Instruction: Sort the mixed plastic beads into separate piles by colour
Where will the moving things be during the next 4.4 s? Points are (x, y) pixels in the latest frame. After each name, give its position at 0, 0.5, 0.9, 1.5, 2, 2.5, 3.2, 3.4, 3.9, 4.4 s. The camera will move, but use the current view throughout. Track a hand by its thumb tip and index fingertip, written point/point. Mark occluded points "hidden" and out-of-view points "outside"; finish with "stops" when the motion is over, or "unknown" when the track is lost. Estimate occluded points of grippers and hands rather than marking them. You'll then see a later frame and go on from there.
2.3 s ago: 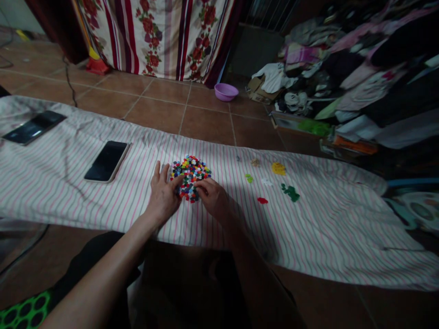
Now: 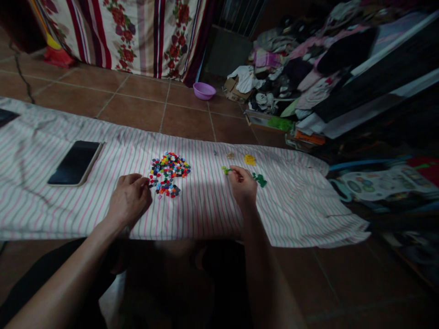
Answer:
dark green bead: (230, 170) (262, 181) hidden hidden hidden hidden hidden hidden hidden hidden
right hand: (232, 173)/(230, 169) (263, 181)/(265, 181) (265, 186)/(264, 185) (257, 180)/(256, 176) (255, 177)/(253, 178) (257, 175)/(254, 177) (202, 176)/(197, 173) (187, 183)/(183, 182) (180, 185)/(177, 184) (181, 186)/(179, 187)

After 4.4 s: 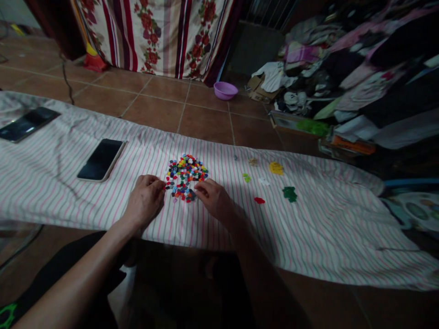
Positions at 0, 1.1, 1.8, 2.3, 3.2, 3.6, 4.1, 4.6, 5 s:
grey bead: hidden hidden (192, 195) (201, 193) (230, 187) (254, 188) (281, 201) (280, 202) (277, 202)
right hand: (196, 191)/(194, 192) (197, 194)/(193, 193) (197, 197)/(191, 197) (204, 195)/(201, 196) (231, 190)/(228, 188) (255, 192)/(254, 190) (279, 204)/(279, 202) (280, 205)/(278, 201) (279, 206)/(275, 201)

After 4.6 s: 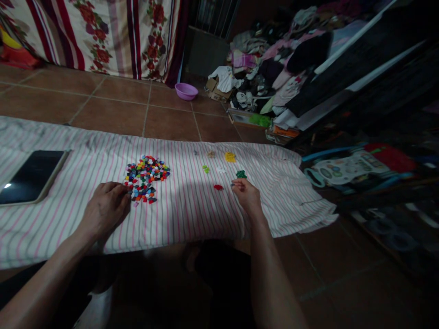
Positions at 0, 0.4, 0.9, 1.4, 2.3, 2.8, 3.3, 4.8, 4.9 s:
grey bead: hidden hidden hidden hidden hidden (167, 175) (168, 176) (183, 182) (179, 188)
right hand: (234, 187)/(233, 184) (234, 188)/(231, 185) (234, 188)/(231, 185) (217, 179)/(214, 177) (174, 179)/(166, 174) (171, 178)/(164, 177) (173, 179)/(168, 180) (184, 183)/(185, 182) (187, 184)/(188, 183)

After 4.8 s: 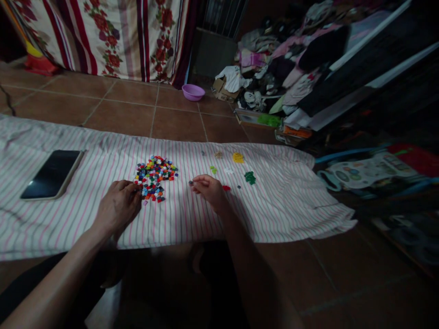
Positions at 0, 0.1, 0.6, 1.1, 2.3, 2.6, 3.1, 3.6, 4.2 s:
grey bead: (191, 183) (187, 189) (177, 191) (182, 194) (240, 189) stops
right hand: (192, 184)/(193, 183) (195, 184)/(195, 184) (182, 192)/(178, 190) (184, 195)/(183, 197) (244, 193)/(241, 191) (243, 193)/(241, 190) (239, 185)/(237, 185) (181, 186)/(176, 187) (165, 183)/(154, 182)

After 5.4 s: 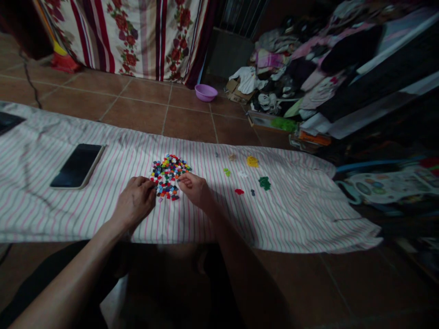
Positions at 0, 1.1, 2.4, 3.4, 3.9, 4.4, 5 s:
grey bead: (178, 181) (193, 182) (256, 193) hidden hidden hidden hidden
right hand: (180, 183)/(178, 183) (192, 185)/(195, 183) (260, 196)/(256, 194) (215, 186)/(211, 187) (189, 184)/(184, 181) (185, 180)/(180, 177) (188, 179)/(181, 180)

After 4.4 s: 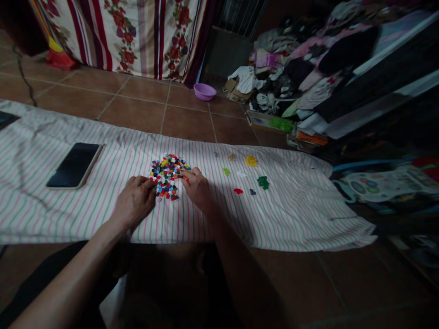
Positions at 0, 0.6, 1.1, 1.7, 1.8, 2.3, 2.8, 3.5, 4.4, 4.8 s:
grey bead: hidden hidden hidden hidden hidden hidden (175, 191) (175, 193) (191, 192) (230, 181)
right hand: (184, 180)/(179, 176) (187, 179)/(181, 179) (184, 180)/(176, 179) (175, 182)/(169, 181) (175, 183)/(169, 182) (180, 189)/(175, 189) (180, 193)/(173, 191) (179, 195)/(176, 198) (195, 194)/(190, 193) (234, 185)/(232, 182)

